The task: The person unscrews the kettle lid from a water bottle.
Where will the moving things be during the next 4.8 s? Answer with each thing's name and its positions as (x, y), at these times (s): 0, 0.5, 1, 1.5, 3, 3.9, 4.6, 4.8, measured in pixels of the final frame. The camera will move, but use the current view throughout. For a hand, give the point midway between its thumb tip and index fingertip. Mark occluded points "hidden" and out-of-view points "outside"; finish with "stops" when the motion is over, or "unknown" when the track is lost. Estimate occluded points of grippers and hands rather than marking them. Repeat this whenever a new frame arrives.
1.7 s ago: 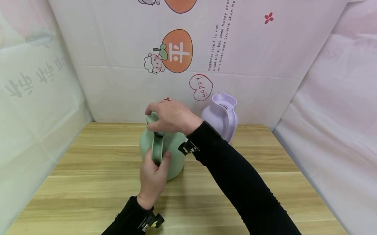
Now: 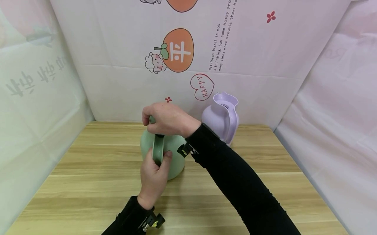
right hand: (153, 126) (152, 127) (152, 127) (152, 113) (157, 113) (154, 114) (148, 117) (148, 119)

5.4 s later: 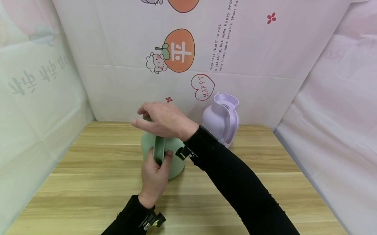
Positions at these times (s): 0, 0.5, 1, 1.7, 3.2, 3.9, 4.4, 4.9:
green and white kettle lid: (161, 119) (161, 119) (161, 119) (162, 118) (161, 119) (161, 117) (162, 109) (169, 100)
right hand: (140, 118) (142, 118) (144, 116) (158, 119) (160, 121) (162, 118) (160, 104) (170, 91)

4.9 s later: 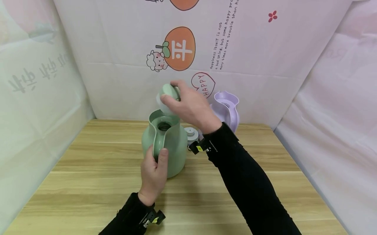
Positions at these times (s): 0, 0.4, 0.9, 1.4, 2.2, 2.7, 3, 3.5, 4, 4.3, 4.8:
green kettle: (165, 145) (165, 144) (164, 142) (161, 140) (154, 136) (149, 133) (146, 130) (144, 128) (142, 125) (141, 124) (140, 122)
green and white kettle lid: (170, 99) (180, 100) (190, 106) (193, 116) (189, 133) (186, 138) (182, 140) (179, 143) (176, 144) (174, 144) (170, 139)
left hand: (169, 151) (167, 150) (163, 149) (157, 145) (149, 138) (143, 135) (140, 132) (137, 129) (135, 123) (134, 121) (133, 120)
right hand: (171, 89) (183, 89) (198, 95) (203, 106) (197, 126) (193, 132) (191, 134) (184, 141) (181, 145) (179, 145) (174, 145)

